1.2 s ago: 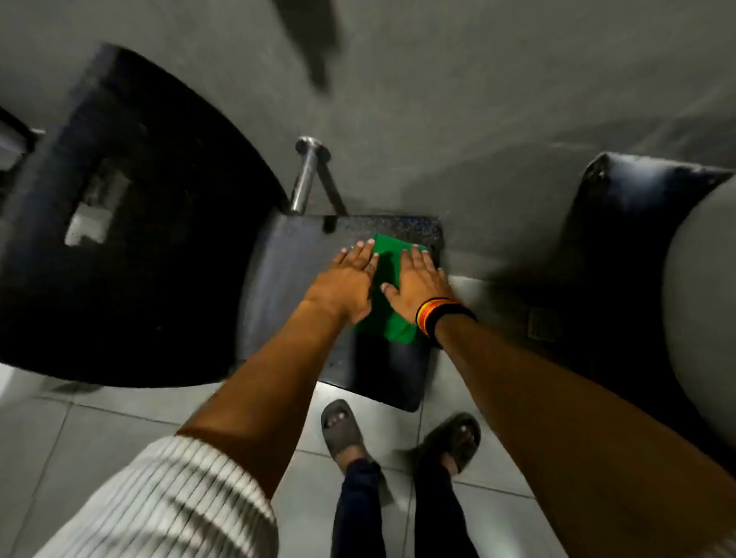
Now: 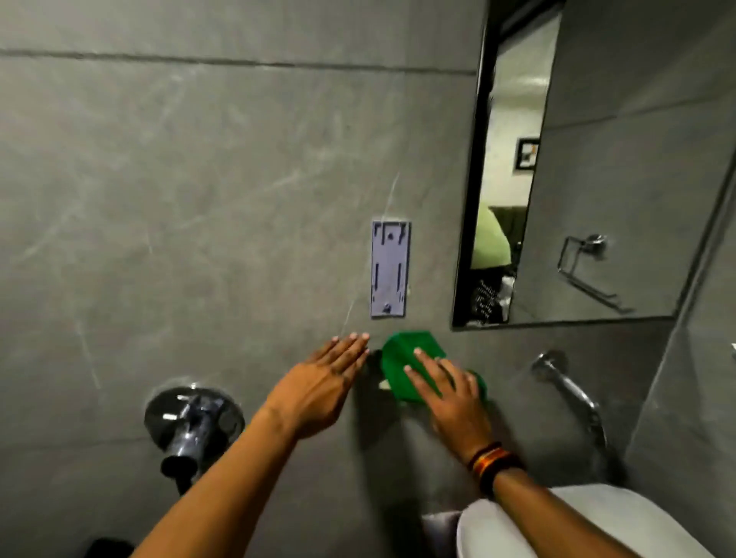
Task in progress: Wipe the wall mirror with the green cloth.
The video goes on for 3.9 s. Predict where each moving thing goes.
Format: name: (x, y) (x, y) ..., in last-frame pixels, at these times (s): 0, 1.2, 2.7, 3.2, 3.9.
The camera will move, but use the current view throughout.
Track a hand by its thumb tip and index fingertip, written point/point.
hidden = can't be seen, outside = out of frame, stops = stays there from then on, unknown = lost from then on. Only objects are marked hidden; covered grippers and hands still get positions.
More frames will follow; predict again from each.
green cloth: (421, 366) outside (546, 264) (570, 167) (380, 199)
left hand: (346, 375)/(368, 338) (349, 198)/(363, 153) (352, 199)/(364, 153) (349, 202)/(368, 154) (307, 253)/(326, 204)
right hand: (438, 405)/(412, 370) outside (514, 266)/(520, 264) (556, 160)/(562, 154) (381, 220)/(372, 165)

